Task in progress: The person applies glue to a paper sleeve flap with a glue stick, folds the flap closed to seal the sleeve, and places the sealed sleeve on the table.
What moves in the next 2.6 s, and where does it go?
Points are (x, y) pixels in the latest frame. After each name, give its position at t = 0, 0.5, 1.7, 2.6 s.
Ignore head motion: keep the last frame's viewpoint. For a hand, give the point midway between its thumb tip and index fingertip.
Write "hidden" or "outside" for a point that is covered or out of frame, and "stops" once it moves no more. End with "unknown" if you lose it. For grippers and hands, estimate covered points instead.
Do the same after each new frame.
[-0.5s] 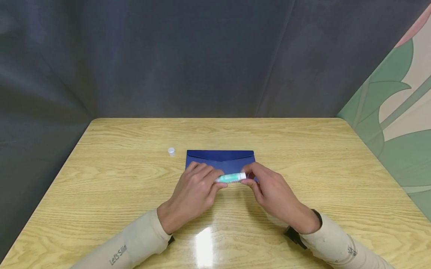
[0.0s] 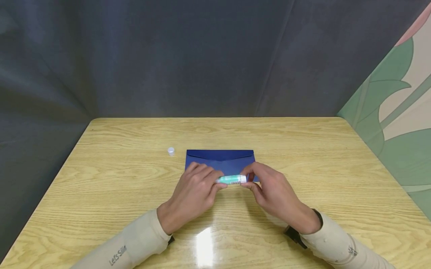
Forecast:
left hand: (230, 183) (230, 184) (233, 184) (179, 150)
right hand: (247, 180) (249, 182) (239, 185) (241, 186)

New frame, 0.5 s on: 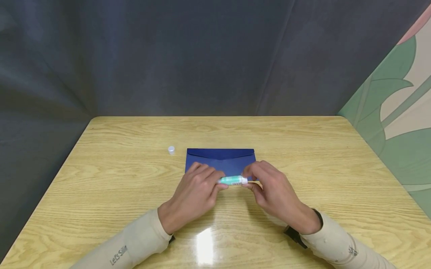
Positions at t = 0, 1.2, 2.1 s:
left hand: (231, 183) (233, 183) (179, 148)
right hand: (250, 181) (240, 184) (241, 186)

